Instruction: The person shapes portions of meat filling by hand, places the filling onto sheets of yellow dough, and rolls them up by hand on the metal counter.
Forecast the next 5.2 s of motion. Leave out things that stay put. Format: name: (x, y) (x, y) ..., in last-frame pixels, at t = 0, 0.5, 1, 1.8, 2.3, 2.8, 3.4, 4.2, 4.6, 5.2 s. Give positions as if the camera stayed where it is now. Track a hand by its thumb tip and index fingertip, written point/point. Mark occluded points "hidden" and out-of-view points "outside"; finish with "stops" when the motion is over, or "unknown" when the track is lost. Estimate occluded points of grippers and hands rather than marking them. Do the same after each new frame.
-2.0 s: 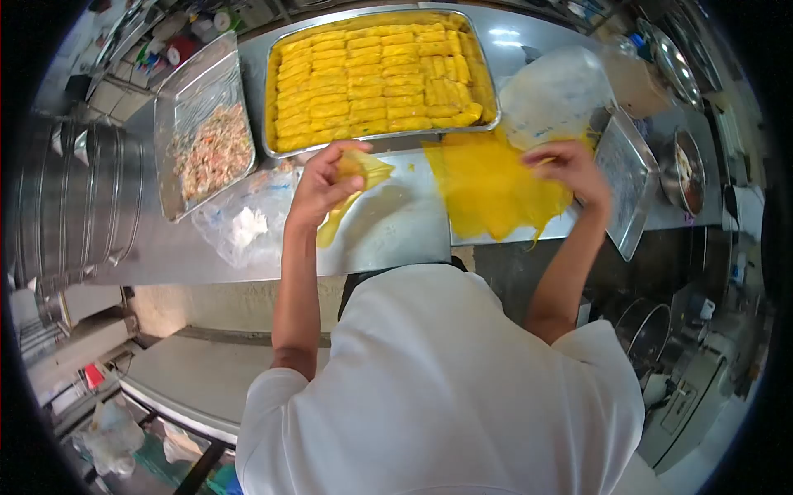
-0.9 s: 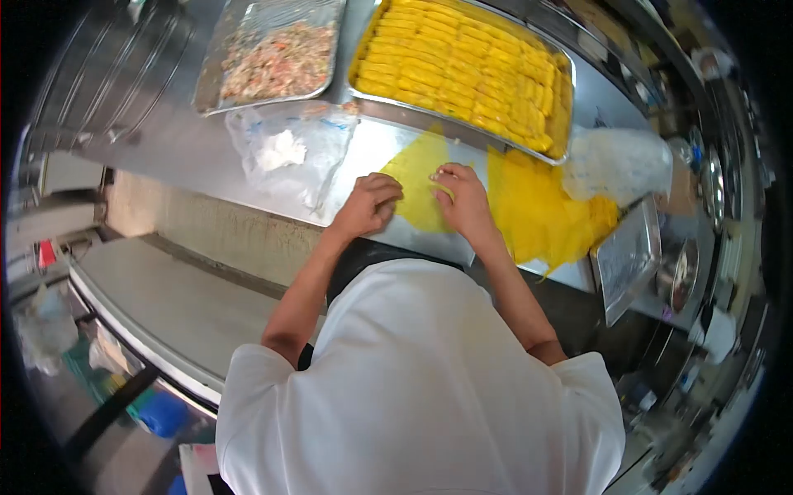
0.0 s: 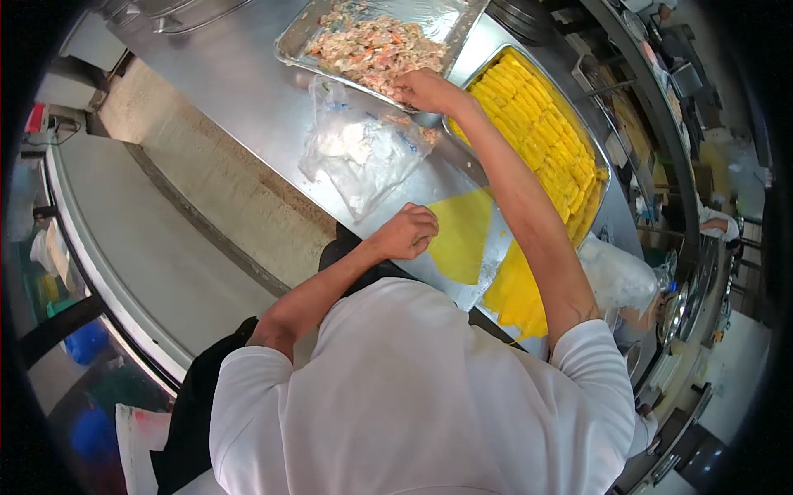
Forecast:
portion of meat filling: (399, 92) (402, 98) (484, 163) (459, 238) (460, 237) (456, 233) (457, 235) (452, 229) (456, 233) (457, 236)
left hand: (426, 237)/(435, 234) (427, 236)/(434, 234) (430, 237)/(439, 236) (449, 235)/(457, 229) (453, 239)/(467, 223) (444, 230)/(454, 219) (450, 225)/(452, 208) (451, 223)/(457, 217) (450, 234)/(466, 220) (422, 227)/(421, 215)
right hand: (399, 90)/(396, 84) (407, 104)/(397, 86) (487, 173)/(480, 154) (470, 242)/(469, 237) (471, 244)/(476, 233) (471, 234)/(471, 221) (378, 94)/(376, 79) (456, 230)/(458, 228) (469, 242)/(471, 235) (483, 266)/(491, 264)

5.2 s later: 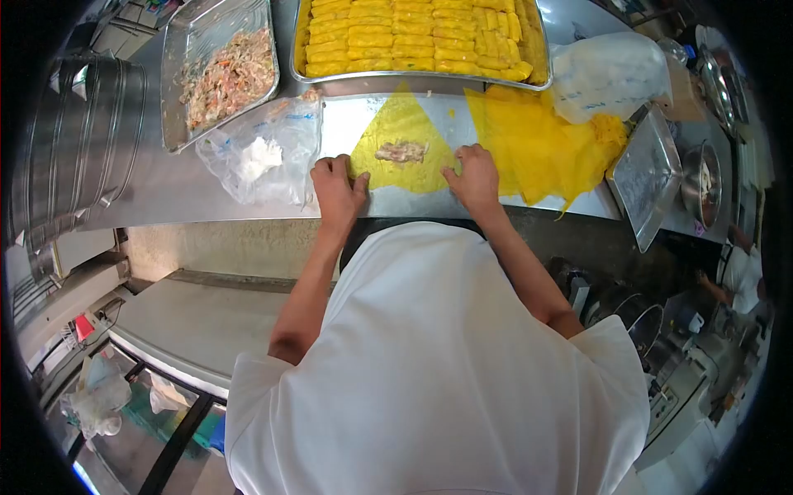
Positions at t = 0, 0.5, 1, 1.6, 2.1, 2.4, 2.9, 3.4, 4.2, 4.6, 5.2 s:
yellow dough sheet: (401, 139) (399, 134) (396, 140) (394, 127) (395, 120) (395, 116) (391, 111) (391, 112) (399, 140) stops
left hand: (360, 171)/(351, 162) (397, 160)/(398, 152) (380, 172)/(388, 157) (393, 149)/(391, 134) (396, 144)/(393, 131) (394, 134)/(391, 119) (395, 119)/(393, 108) (392, 123)/(384, 98) (296, 145)/(270, 129) (390, 120)/(389, 101) (391, 129)/(387, 108)
right hand: (453, 161)/(461, 152) (408, 185)/(407, 173) (419, 162)/(413, 154) (407, 132)/(408, 125) (406, 141)/(402, 128) (405, 136)/(399, 127) (405, 121)/(399, 110) (401, 119)/(398, 98) (416, 147)/(405, 131) stops

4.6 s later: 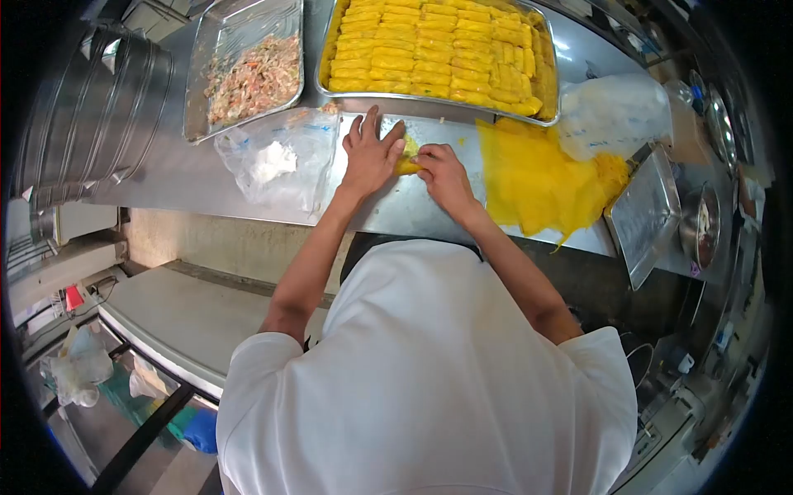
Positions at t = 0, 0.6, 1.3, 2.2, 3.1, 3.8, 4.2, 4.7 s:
yellow dough sheet: (408, 162) (406, 160) (409, 132) (516, 49) hidden hidden hidden hidden
left hand: (403, 141)/(403, 123) (402, 150)/(401, 130) (406, 136)/(403, 120) (412, 153)/(411, 135) (412, 153)/(413, 139) (417, 152)/(420, 140) (498, 209)/(506, 201) (511, 202)/(512, 196)
right hand: (423, 169)/(416, 157) (423, 165)/(415, 154) (419, 135)/(414, 119) (509, 37)/(519, 35) (528, 145)/(535, 139) (518, 180)/(524, 177) (538, 202)/(536, 196) (525, 209)/(521, 214)

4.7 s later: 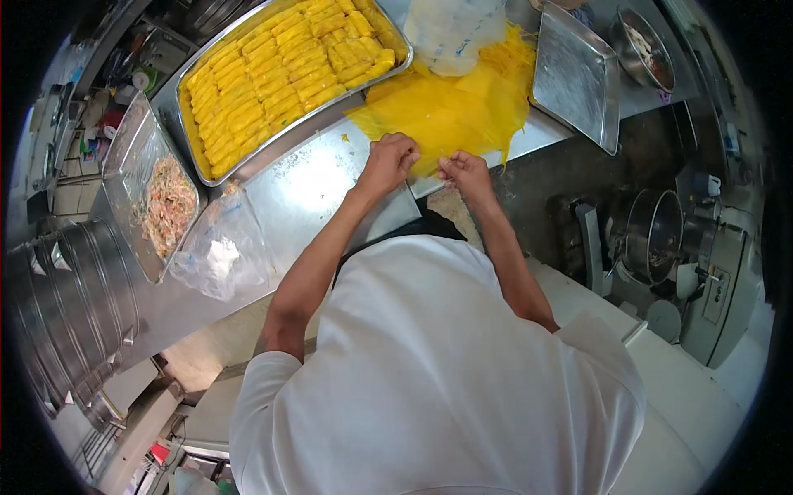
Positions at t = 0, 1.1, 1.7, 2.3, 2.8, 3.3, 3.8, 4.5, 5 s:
yellow dough sheet: (415, 136) (412, 153) (416, 157) (416, 160) (413, 162) (349, 124) (386, 178) (382, 174) (328, 162)
left hand: (419, 159)/(417, 154) (426, 152)/(426, 148) (417, 132)/(414, 137) (427, 146)/(425, 142) (422, 140)/(422, 146) (270, 90)/(276, 86) (402, 156)/(393, 155) (379, 147)/(368, 152) (304, 115)/(321, 118)
right hand: (440, 155)/(441, 162) (434, 147)/(440, 148) (435, 147)/(438, 150) (440, 141)/(435, 143) (430, 146)/(432, 147) (465, 144)/(470, 142) (421, 146)/(420, 124) (386, 133)/(390, 131) (389, 102)/(383, 107)

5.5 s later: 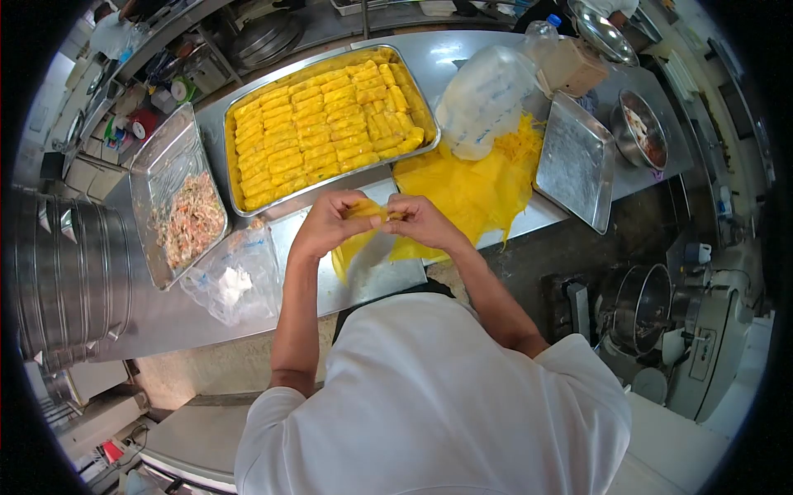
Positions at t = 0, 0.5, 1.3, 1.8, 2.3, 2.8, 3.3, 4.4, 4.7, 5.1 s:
yellow dough sheet: (358, 238) (360, 228) (340, 199) (322, 217) (326, 239) (316, 222) (316, 251) (325, 254) stops
portion of meat filling: hidden hidden hidden hidden hidden hidden hidden (218, 233) (214, 228) (303, 235)
left hand: (379, 218)/(370, 219) (367, 198)/(365, 196) (288, 167)/(289, 150) (300, 183)/(302, 179) (338, 222)/(341, 220) (291, 253)/(289, 246) (318, 278)/(319, 268) stops
right hand: (381, 226)/(379, 219) (389, 199)/(386, 192) (495, 153)/(495, 150) (541, 121)/(557, 111) (431, 199)/(416, 160) (352, 254)/(341, 239) (329, 267)/(322, 255) (225, 238)/(214, 232) (213, 235)/(209, 231) (306, 243)/(291, 237)

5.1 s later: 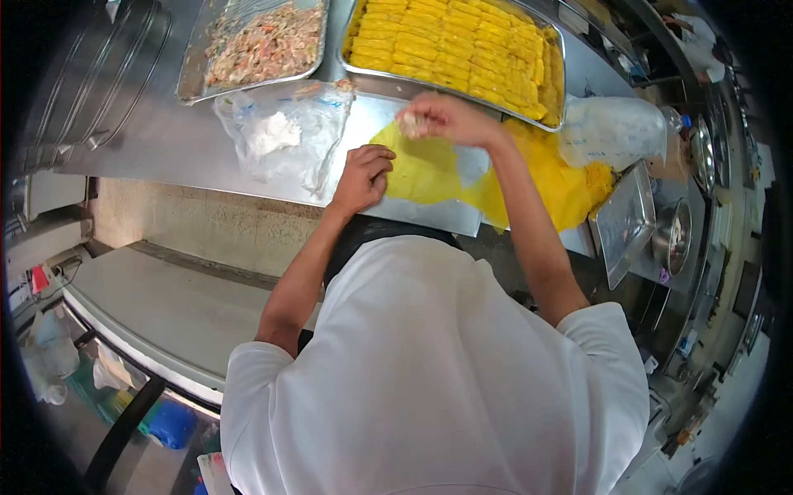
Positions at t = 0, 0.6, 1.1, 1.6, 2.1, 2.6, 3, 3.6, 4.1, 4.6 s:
portion of meat filling: (414, 124) (411, 168) stops
left hand: (381, 172)/(389, 168) (402, 168)/(407, 153) (399, 180)/(407, 150) (396, 173)/(405, 149) (388, 169)/(395, 149) (386, 167)/(391, 152) (384, 167)/(391, 151) (397, 168)/(401, 152) (385, 169)/(394, 151) (381, 170)/(393, 153)
right hand: (413, 133)/(396, 118) (418, 168)/(419, 163) (430, 164)/(425, 146) (432, 168)/(427, 156) (363, 95)/(353, 83) (354, 90)/(352, 88) (406, 112)/(407, 108) (425, 166)/(421, 159) (291, 78)/(287, 66) (308, 85)/(305, 79)

